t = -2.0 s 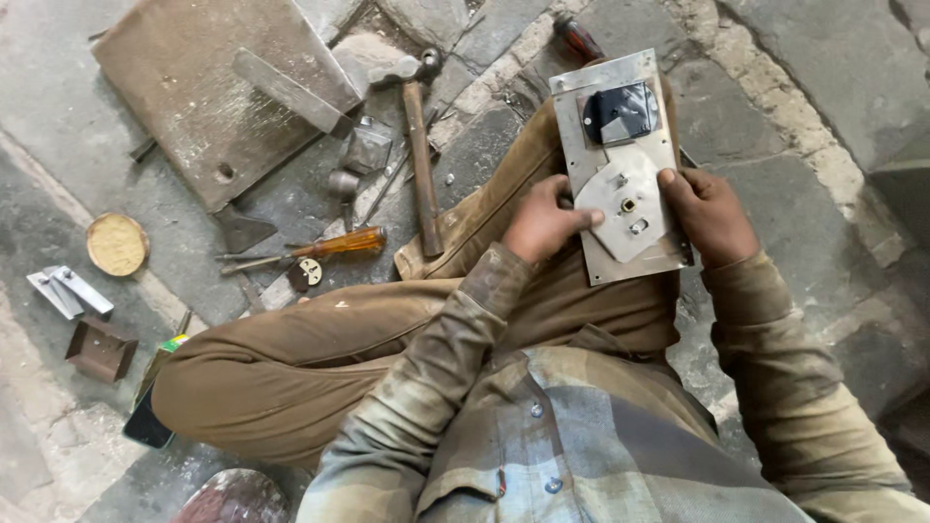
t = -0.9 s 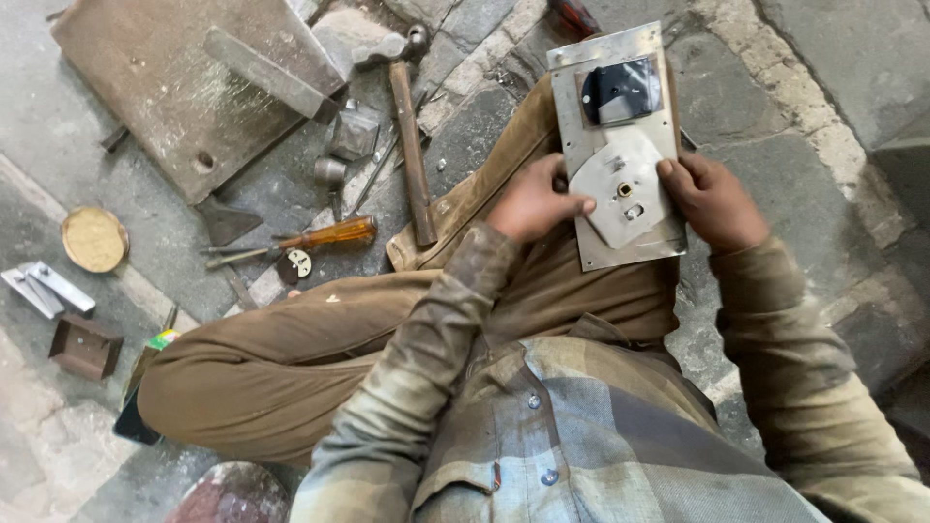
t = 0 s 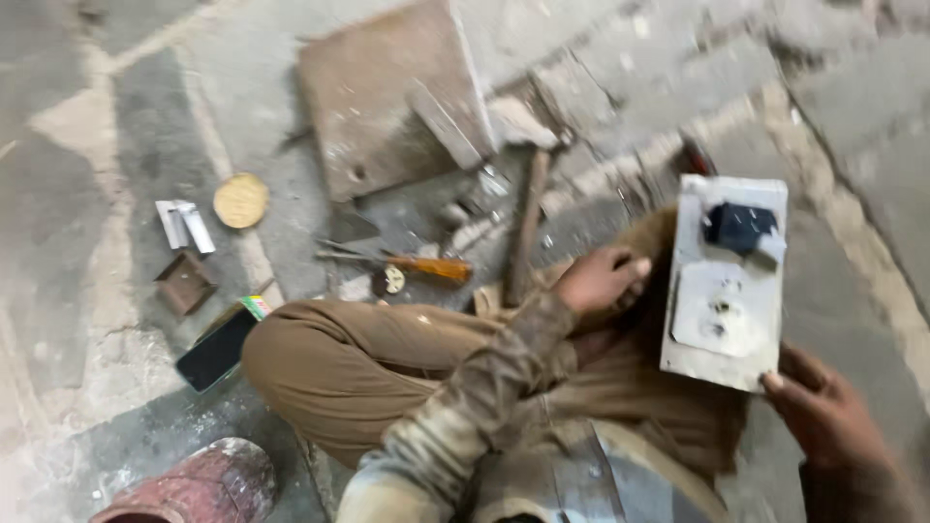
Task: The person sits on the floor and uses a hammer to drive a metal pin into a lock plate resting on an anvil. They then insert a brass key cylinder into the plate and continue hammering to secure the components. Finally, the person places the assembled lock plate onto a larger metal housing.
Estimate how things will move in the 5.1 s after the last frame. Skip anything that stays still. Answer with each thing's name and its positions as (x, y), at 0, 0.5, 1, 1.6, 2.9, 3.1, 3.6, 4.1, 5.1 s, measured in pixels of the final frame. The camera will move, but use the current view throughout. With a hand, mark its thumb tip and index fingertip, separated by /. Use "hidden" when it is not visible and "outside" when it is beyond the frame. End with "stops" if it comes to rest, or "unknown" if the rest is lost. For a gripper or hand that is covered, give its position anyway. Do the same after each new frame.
large steel lock housing plate with black block: (724, 283) (647, 77) (628, 92) (634, 85) (601, 57) stops
small flat rectangular metal plate: hidden (505, 38) (515, 37) (623, 101) (418, 91) (521, 95) (596, 85) (552, 84) (469, 83)
short hollow metal cylinder: (455, 216) (455, 216) (455, 216) (455, 216) (455, 216) (441, 183) (399, 84) (373, 95) (373, 95)
left hand: (645, 260)/(636, 274) (484, 144)/(481, 138) (514, 62)/(498, 58) (610, 116)/(602, 113) (431, 112)/(426, 104) (482, 165)/(483, 154) (440, 106)/(433, 81) (293, 132)/(289, 124) (343, 169)/(347, 160)
right hand: (765, 365)/(755, 332) (675, 132)/(674, 109) (654, 156)/(668, 134) (654, 148)/(661, 126) (439, 82)/(435, 73) (527, 100)/(527, 97) (607, 102)/(609, 90) (550, 120)/(556, 117) (488, 97)/(494, 94)

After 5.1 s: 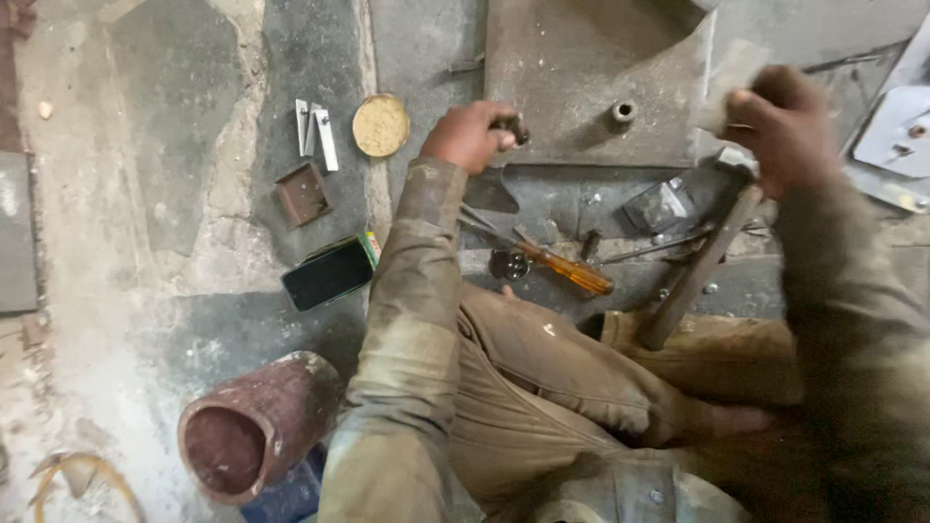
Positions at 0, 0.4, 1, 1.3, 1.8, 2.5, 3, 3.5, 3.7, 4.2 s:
small flat rectangular metal plate: (731, 84) (796, 160) (780, 225) (779, 215) (648, 80) (644, 68) (643, 66) (641, 70) stops
ball-peen hammer with wooden handle: (708, 254) (708, 254) (708, 254) (708, 254) (708, 254) (708, 254) (708, 254) (725, 241) (738, 248) (793, 208)
steel pin punch: hidden hidden hidden (396, 80) (477, 0) (611, 45) (615, 45) (644, 57) (645, 65) (647, 77)
left hand: (501, 125)/(509, 112) (415, 120)/(416, 116) (464, 194)/(452, 192) (383, 108)/(381, 104) outside (610, 36)/(610, 34) (617, 36)/(617, 36) (671, 63)/(658, 48) (667, 69)/(661, 50) (669, 70)/(675, 46)
right hand: (737, 105)/(742, 97) (770, 185)/(775, 183) (781, 227)/(785, 229) (778, 211)/(777, 208) (661, 81)/(664, 79) (650, 75)/(652, 78) (646, 70)/(649, 70) (690, 270)/(754, 236) (715, 258)/(731, 237) (795, 245)/(882, 124)

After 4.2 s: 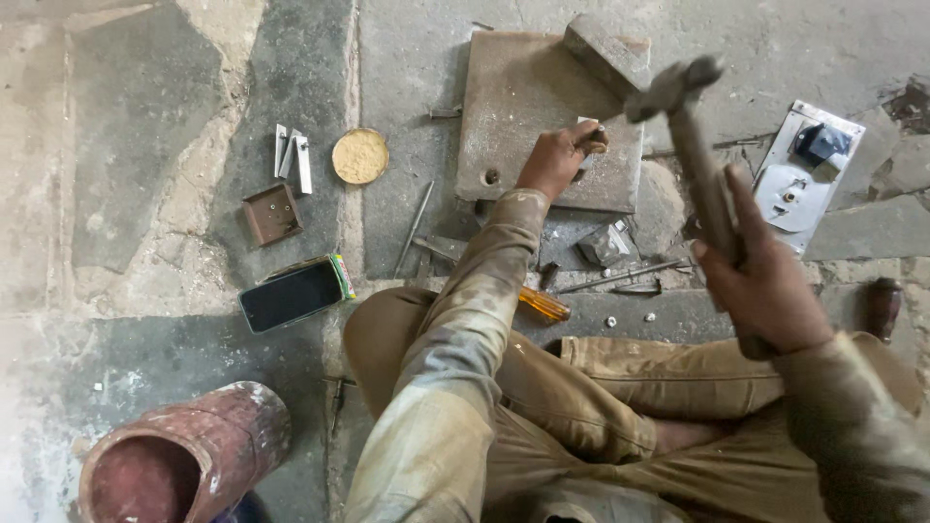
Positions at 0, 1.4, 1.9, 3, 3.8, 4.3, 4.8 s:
ball-peen hammer with wooden handle: (709, 196) (725, 145) (656, 188) (708, 294) (713, 287) (713, 282) (708, 252)
steel pin punch: (593, 141) (584, 147) (579, 155) (549, 152) (571, 163) (584, 170) (597, 128)
left hand: (603, 144)/(605, 128) (591, 153)/(594, 142) (583, 148)/(590, 139) (544, 164)/(546, 152) (554, 295)/(555, 290) (586, 173)/(586, 164) (598, 133)/(603, 118)
right hand: (707, 254)/(745, 172) (689, 217)/(742, 149) (657, 259)/(675, 194) (677, 315)/(710, 270) (681, 309)/(715, 265) (686, 304)/(721, 259) (693, 285)/(727, 240)

